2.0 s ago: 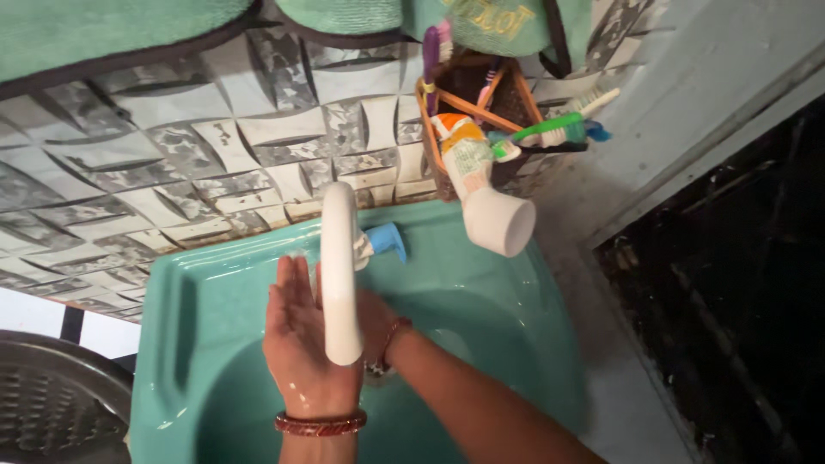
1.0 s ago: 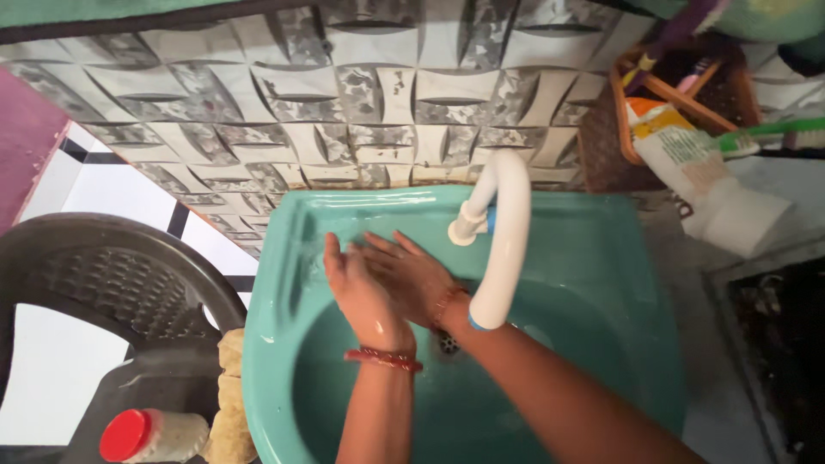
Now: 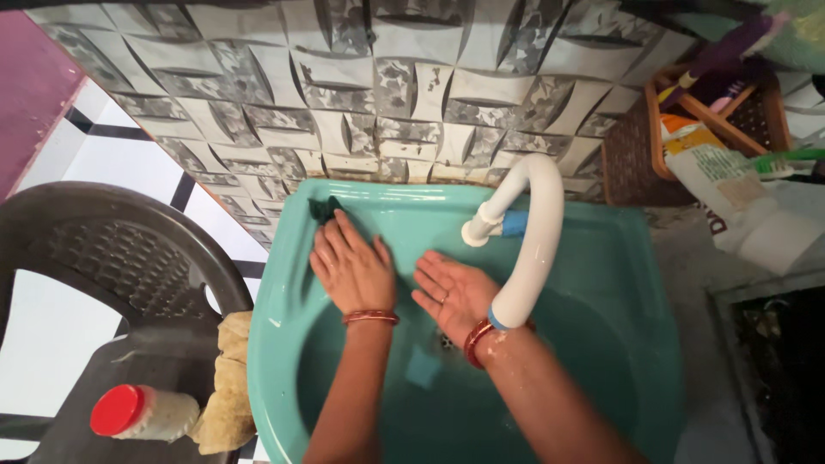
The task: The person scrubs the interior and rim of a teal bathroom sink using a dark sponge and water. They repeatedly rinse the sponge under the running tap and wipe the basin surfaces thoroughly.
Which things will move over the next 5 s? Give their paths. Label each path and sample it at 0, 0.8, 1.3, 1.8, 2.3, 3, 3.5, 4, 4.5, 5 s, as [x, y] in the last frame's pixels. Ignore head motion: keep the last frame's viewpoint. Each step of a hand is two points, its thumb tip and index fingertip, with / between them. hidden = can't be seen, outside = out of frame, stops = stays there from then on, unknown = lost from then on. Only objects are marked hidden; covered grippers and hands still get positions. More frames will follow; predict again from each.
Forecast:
dark green scrub sponge: [324, 209] [346, 229] [321, 306] [432, 341] [526, 370] [369, 399] [523, 463] [582, 403] outside [429, 352]
left hand: [379, 241]/[340, 215] [400, 250]/[363, 225] [394, 303]/[338, 301] [551, 412]/[539, 362] [511, 402]/[510, 377] [387, 419]/[374, 410] outside/[500, 454] [594, 430]/[582, 404] outside [426, 352]/[421, 347]
right hand: [444, 265]/[428, 255] [449, 268]/[409, 265] [450, 296]/[433, 294] [435, 312]/[428, 316] [451, 360]/[492, 408] [396, 338]/[417, 372] [456, 403]/[478, 438] [436, 356]/[432, 375] [428, 354]/[437, 379] [463, 310]/[432, 299]

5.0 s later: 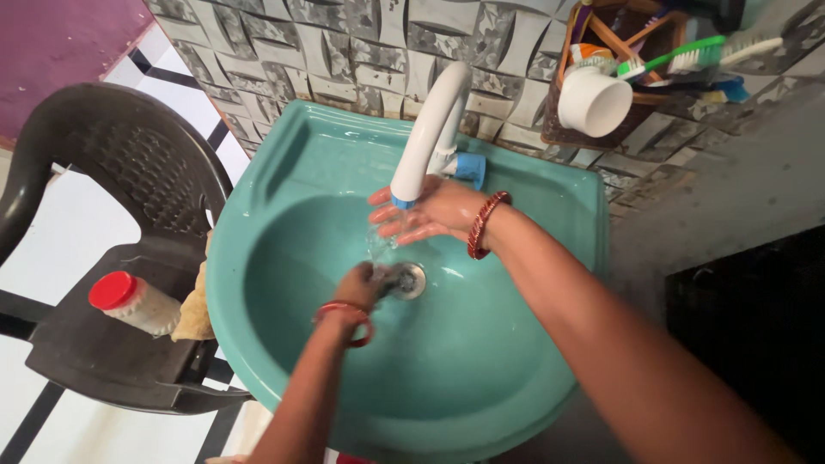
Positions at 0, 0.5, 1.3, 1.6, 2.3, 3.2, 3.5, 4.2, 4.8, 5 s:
dark green scrub sponge: [385, 277] [431, 222] hidden hidden [487, 97] [369, 145] [316, 151] [291, 136] [267, 177] [258, 192]
left hand: [381, 274]/[380, 273] [423, 191]/[433, 203] [434, 69]/[457, 44] [499, 84]/[514, 75] [502, 63]/[517, 82] [396, 181]/[373, 138] [347, 178]/[316, 139] [295, 142]/[285, 119] [286, 134]/[298, 123] [269, 155]/[282, 139]
right hand: [400, 210]/[380, 205] [471, 173]/[475, 191] [448, 150]/[421, 159] [448, 153]/[420, 148] [480, 161]/[419, 178] [403, 171]/[420, 177] [367, 227]/[380, 209] [347, 197]/[347, 154] [306, 211]/[311, 167] [303, 210]/[308, 167]

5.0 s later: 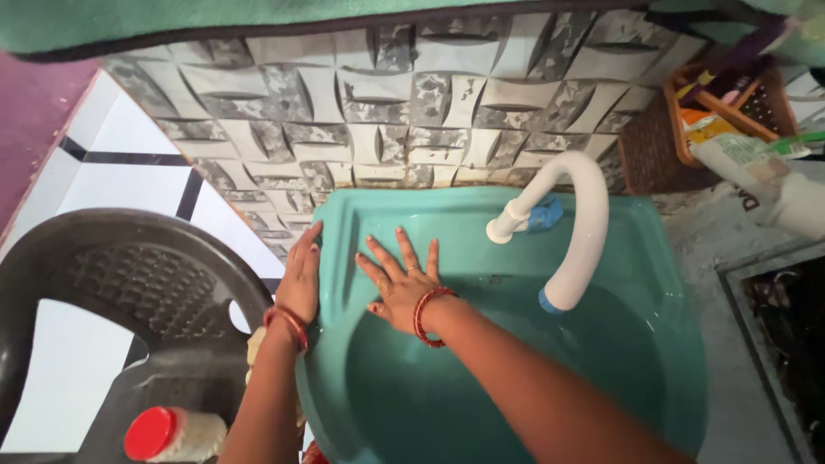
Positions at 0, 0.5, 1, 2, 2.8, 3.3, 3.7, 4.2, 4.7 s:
dark green scrub sponge: [321, 299] [313, 355] [421, 380] [606, 422] [575, 383] [563, 393] [469, 330] [491, 316] [525, 315]
left hand: [312, 251]/[318, 228] [321, 367]/[306, 332] outside [608, 443]/[600, 422] [574, 400]/[573, 362] [551, 404]/[561, 374] [461, 345]/[476, 330] [498, 288]/[507, 291] [536, 276]/[539, 286]
right hand: [371, 305]/[360, 256] [353, 382]/[337, 324] outside [644, 436]/[625, 408] [620, 328]/[644, 278] [616, 323]/[637, 281] [577, 250]/[594, 218] [541, 254]/[549, 212] [539, 262]/[520, 259]

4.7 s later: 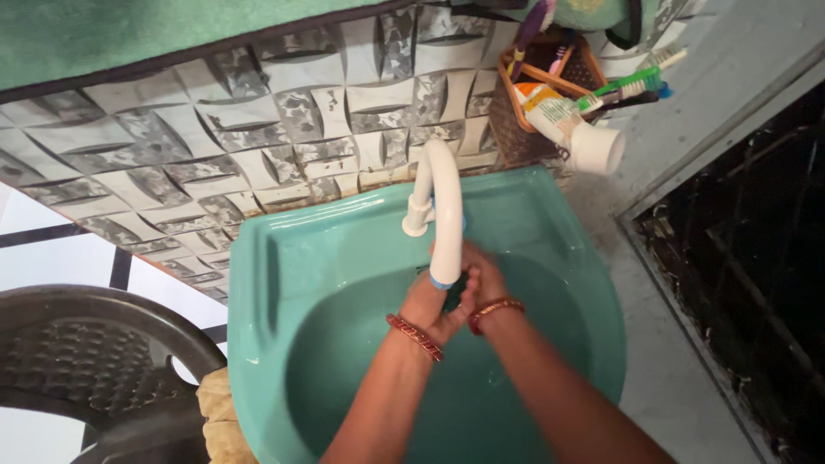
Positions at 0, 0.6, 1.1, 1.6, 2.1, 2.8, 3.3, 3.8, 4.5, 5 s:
dark green scrub sponge: [454, 294] [452, 150] [429, 242] [439, 316] [405, 295] [369, 266] [348, 248] [346, 232] [316, 247] [310, 271]
blue tap handle: [462, 217] [462, 217] [462, 217] [442, 209] [445, 199] stops
left hand: [454, 256]/[459, 264] [453, 143]/[459, 131] [435, 248]/[430, 219] [433, 288]/[442, 287] [428, 295]/[407, 278] [339, 278]/[305, 262] [337, 254]/[341, 244] [333, 239]/[336, 231] [314, 248]/[321, 242] [301, 275]/[311, 271]
right hand: [460, 243]/[445, 245] [425, 183]/[397, 167] [428, 221]/[416, 235] [441, 201]/[444, 225] [414, 251]/[415, 244] [405, 316]/[372, 258] [404, 324]/[376, 263] stops

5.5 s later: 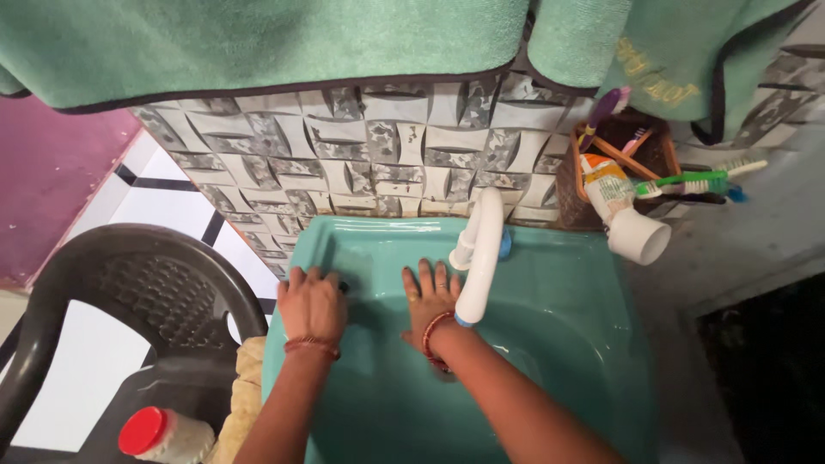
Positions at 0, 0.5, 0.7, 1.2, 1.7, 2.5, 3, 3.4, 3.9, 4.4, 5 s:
dark green scrub sponge: [339, 286] [325, 235] [323, 235] [327, 250] hidden hidden hidden hidden [520, 436] [576, 445] [649, 351]
left hand: [335, 294]/[335, 291] [334, 251]/[331, 235] [332, 249]/[333, 234] [329, 269]/[333, 239] [326, 301]/[327, 274] outside outside outside [527, 447]/[531, 421] [581, 455]/[593, 442] [639, 362]/[654, 357]
right hand: [404, 338]/[409, 268] [361, 333]/[348, 270] [360, 333]/[349, 267] [360, 338]/[345, 266] [310, 382]/[324, 318] outside outside [533, 457]/outside [580, 446]/[587, 401] [626, 395]/[630, 364] [634, 376]/[649, 354]

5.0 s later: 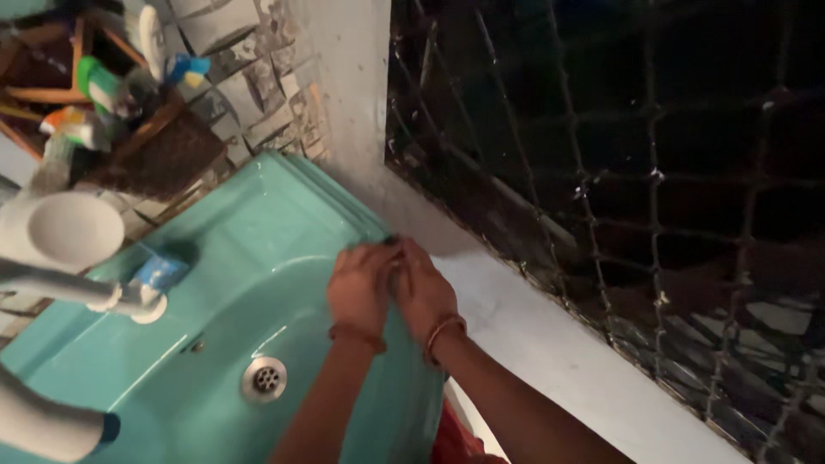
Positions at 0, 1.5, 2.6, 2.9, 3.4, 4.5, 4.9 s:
dark green scrub sponge: [388, 245] [282, 217] [241, 250] [225, 301] [184, 324] hidden hidden
left hand: [388, 261]/[396, 247] [272, 235]/[275, 222] [287, 270]/[241, 249] [230, 322]/[211, 289] [188, 359]/[177, 332] [124, 358]/[110, 346] [97, 341]/[33, 329]
right hand: [403, 271]/[405, 240] [308, 225]/[291, 196] [316, 254]/[284, 234] [266, 308]/[249, 255] [286, 319]/[228, 284] [277, 354]/[221, 284] [276, 354]/[218, 285]

